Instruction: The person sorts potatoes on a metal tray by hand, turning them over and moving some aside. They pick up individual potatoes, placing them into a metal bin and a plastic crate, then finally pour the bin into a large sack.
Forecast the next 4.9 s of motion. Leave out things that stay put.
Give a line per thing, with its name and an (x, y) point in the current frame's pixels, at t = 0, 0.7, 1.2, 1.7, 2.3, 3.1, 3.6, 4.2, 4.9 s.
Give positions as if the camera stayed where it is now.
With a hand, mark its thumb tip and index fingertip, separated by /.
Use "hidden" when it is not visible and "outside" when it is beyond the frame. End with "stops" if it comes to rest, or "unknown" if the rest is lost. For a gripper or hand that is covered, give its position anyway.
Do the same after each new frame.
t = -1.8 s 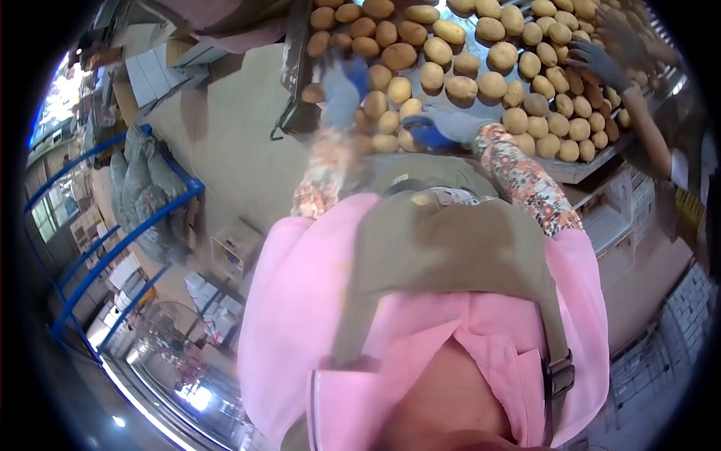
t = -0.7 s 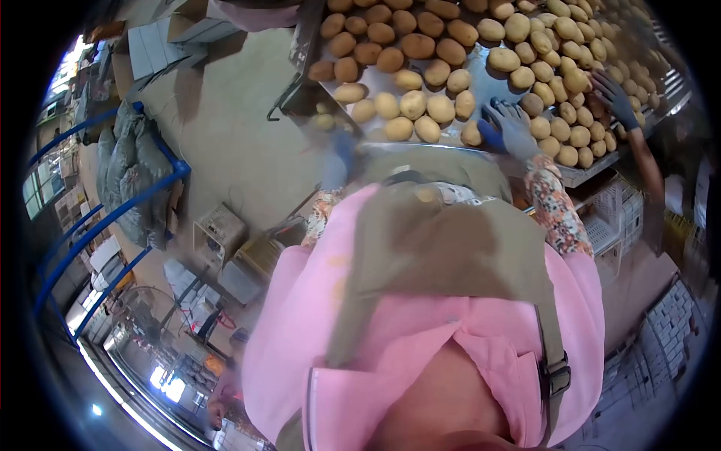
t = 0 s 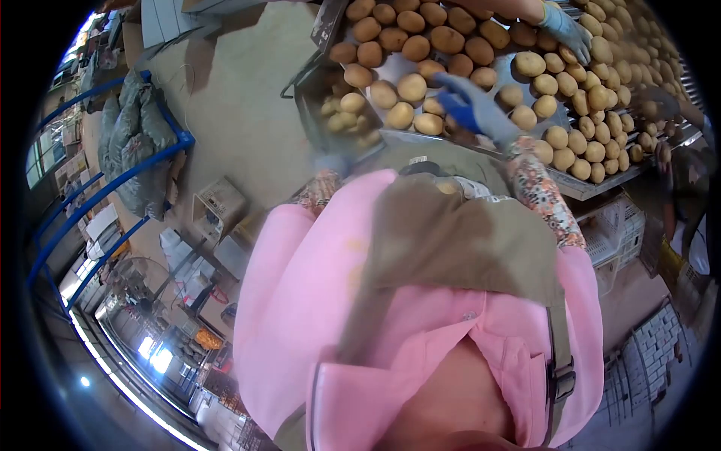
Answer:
left hand: (348, 157)/(336, 151) (356, 162)/(343, 155) (347, 80)/(331, 65) (403, 108)/(390, 76) (403, 15)/(380, 3) (418, 125)/(405, 86) (437, 93)/(437, 64) (367, 112)/(344, 90) (432, 118)/(419, 79)
right hand: (445, 103)/(441, 80) (421, 80)/(419, 61) (494, 120)/(511, 102) (566, 115)/(579, 104) (467, 60)/(456, 53) (522, 128)/(533, 104) (480, 121)/(496, 102) (494, 138)/(491, 118) (520, 126)/(529, 105)

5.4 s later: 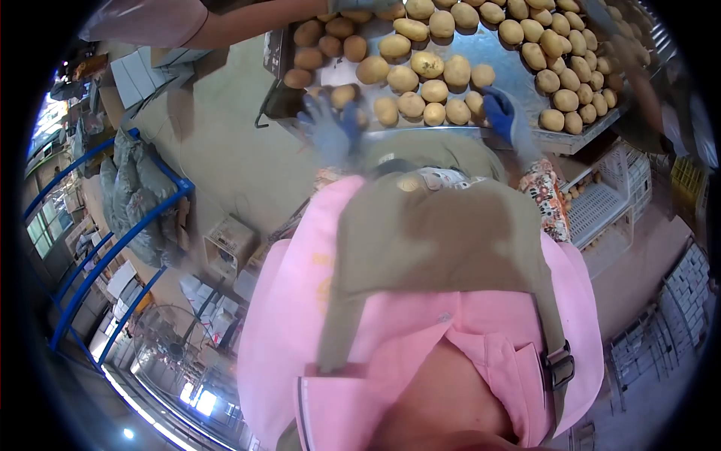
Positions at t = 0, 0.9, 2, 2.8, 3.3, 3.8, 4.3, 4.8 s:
left hand: (358, 105)/(322, 90) (341, 144)/(325, 130) (330, 189)/(324, 174) (370, 241)/(360, 236) (423, 263)/(414, 264) (409, 260)/(404, 256) (412, 281)/(407, 274) (405, 280)/(396, 273)
right hand: (485, 101)/(485, 89) (469, 116)/(476, 89) (385, 114)/(400, 78) (367, 83)/(358, 52) (310, 112)/(287, 97) (318, 90)/(301, 76) (325, 88)/(307, 78) (297, 124)/(284, 114)

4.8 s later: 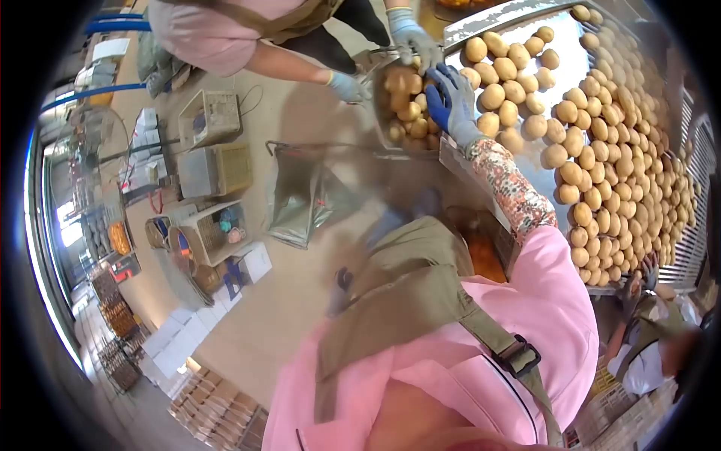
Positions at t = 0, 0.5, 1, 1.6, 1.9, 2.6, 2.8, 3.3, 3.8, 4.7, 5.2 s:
green sack on a metal wire frame: (304, 197) (304, 197) (304, 197) (304, 197) (304, 197) (304, 197) (304, 197) (351, 121) (410, 92) (413, 88) (385, 90)
left hand: (353, 281)/(343, 268) (353, 281)/(343, 261) (358, 283)/(348, 258) (357, 287)/(348, 272) (359, 281)/(353, 268) (355, 253)/(351, 244) (355, 251)/(353, 241) (355, 236)/(354, 225) (356, 164)/(358, 163) (421, 166)/(424, 141) (411, 157)/(407, 150)
right hand: (430, 88)/(431, 71) (463, 100)/(471, 74) (447, 133)/(454, 108) (457, 107)/(453, 83) (459, 107)/(452, 82) (460, 109)/(452, 86) (462, 107)/(454, 83) (463, 106)/(456, 81) (462, 107)/(457, 82) (463, 124)/(462, 100) (545, 232)/(553, 219)

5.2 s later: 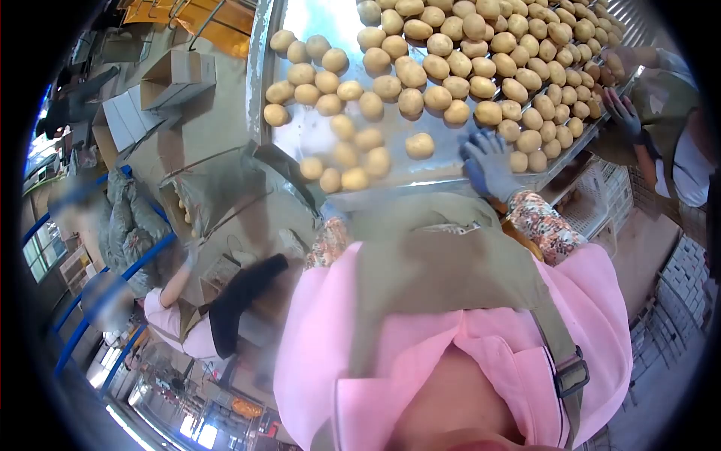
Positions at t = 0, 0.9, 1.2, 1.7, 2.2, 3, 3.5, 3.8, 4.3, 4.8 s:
left hand: (345, 201)/(340, 197) (334, 221)/(330, 213) (334, 216)/(327, 208) (334, 159)/(325, 142) (302, 149)/(277, 134) (354, 145)/(336, 123) (329, 178)/(306, 156) (365, 155)/(355, 132) (317, 166)/(292, 153) (332, 127)/(317, 111)
right hand: (471, 164)/(467, 146) (457, 164)/(460, 144) (444, 166)/(445, 153) (343, 177)/(348, 153) (387, 155)/(393, 137) (392, 112)/(391, 86) (461, 147)/(467, 129) (378, 172)/(375, 153) (395, 165)/(414, 127) (424, 130)/(424, 105)

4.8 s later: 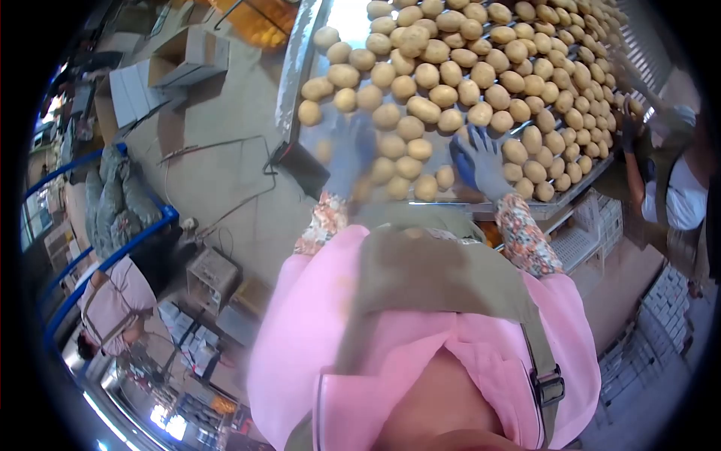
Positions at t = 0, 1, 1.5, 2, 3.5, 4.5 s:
green sack on a metal wire frame: (300, 169) (320, 181) (319, 183) (318, 170) (312, 175) (302, 173)
left hand: (368, 136)/(353, 117) (344, 227)/(343, 226) (344, 226)/(342, 226) (340, 216)/(341, 214) (343, 218)/(344, 225) (371, 129)/(367, 108)
right hand: (458, 153)/(461, 129) (455, 188)/(455, 170) (455, 188)/(455, 171) (455, 189)/(455, 171) (454, 191)/(456, 175) (473, 168)/(469, 148)

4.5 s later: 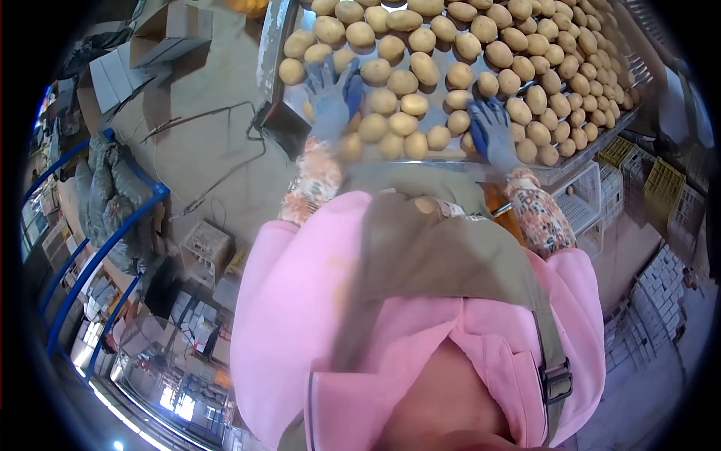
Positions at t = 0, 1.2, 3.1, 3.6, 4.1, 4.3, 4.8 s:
orange mesh bag on a wire frame: (501, 212) (501, 212) (507, 235) (512, 207) stops
left hand: (361, 83)/(356, 62) (395, 144)/(385, 116) (352, 125)/(342, 102) (375, 114)/(366, 88) outside outside (401, 102)/(384, 65)
right hand: (474, 125)/(469, 104) (464, 137)/(466, 121) (547, 290)/(547, 274) (420, 137)/(424, 114) (538, 27)/(525, 27) outside outside

